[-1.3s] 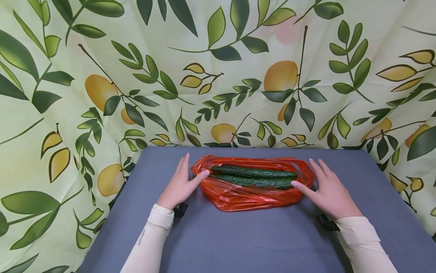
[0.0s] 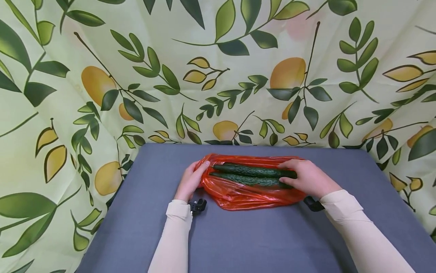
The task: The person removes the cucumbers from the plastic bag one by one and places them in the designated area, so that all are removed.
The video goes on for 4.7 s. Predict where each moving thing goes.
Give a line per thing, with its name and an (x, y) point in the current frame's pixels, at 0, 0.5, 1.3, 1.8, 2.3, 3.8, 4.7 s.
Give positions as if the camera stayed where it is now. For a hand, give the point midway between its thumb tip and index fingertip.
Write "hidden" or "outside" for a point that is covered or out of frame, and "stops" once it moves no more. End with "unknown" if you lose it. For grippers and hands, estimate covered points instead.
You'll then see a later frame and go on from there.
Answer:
slender green cucumber: (255, 171) (256, 171) (254, 171) (255, 171) (255, 170) (260, 214) (260, 219)
right hand: (282, 176) (277, 175) (276, 174) (275, 174) (276, 171) (287, 220) (282, 212)

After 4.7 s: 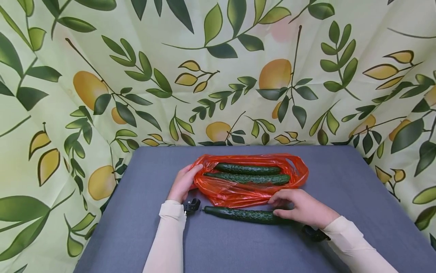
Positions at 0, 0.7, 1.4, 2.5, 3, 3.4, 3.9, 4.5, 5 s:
thick tapered green cucumber: (249, 179) (246, 179) (245, 179) (244, 179) (247, 175) (250, 174) (256, 175) (255, 218) (251, 234)
right hand: (274, 209) (268, 179) (266, 182) (266, 181) (269, 177) (272, 176) (279, 181) (280, 223) (275, 240)

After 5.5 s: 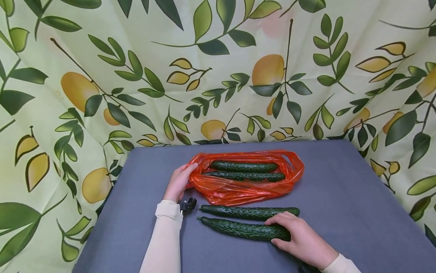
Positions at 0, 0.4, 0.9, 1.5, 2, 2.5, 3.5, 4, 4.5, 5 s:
right hand: (269, 236) (271, 215) (267, 176) (273, 171) (268, 174) (266, 177) (268, 177) (268, 175) stops

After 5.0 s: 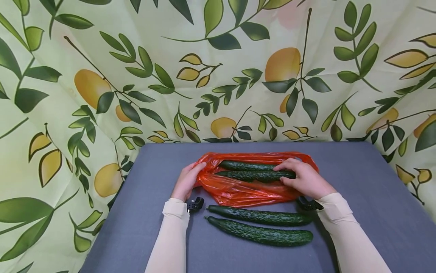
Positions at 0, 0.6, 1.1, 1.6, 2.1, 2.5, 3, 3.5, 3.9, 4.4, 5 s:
long dark green cucumber: (255, 175) (262, 173) (268, 170) (275, 175) (270, 198) (262, 215) (260, 219) stops
right hand: (281, 176) (289, 173) (298, 172) (308, 180) (306, 203) (298, 218) (294, 223) (294, 226) (293, 222) (284, 182) (275, 182)

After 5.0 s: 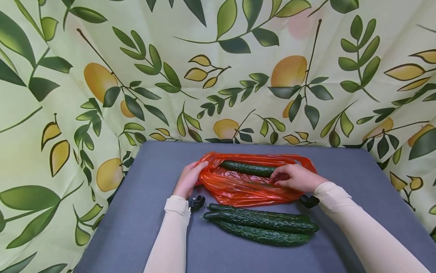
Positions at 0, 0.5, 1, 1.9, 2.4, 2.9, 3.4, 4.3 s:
bumpy green cucumber: (253, 186) (254, 186) (255, 186) (254, 183) (255, 179) (256, 174) (253, 169) (254, 164)
right hand: (276, 184) (274, 190) (281, 192) (277, 186) (278, 183) (284, 179) (282, 174) (283, 170)

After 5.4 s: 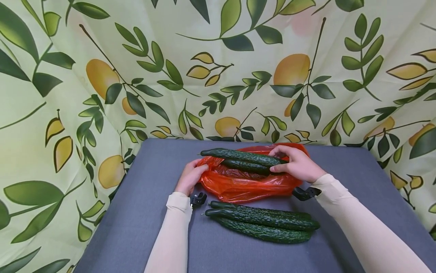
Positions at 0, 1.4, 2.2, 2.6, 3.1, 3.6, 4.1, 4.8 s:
bumpy green cucumber: (245, 157) (230, 154) (247, 133) (248, 125) (249, 117) (254, 146) (262, 185) (267, 242)
right hand: (273, 164) (259, 160) (281, 146) (281, 142) (284, 136) (288, 160) (296, 195) (300, 254)

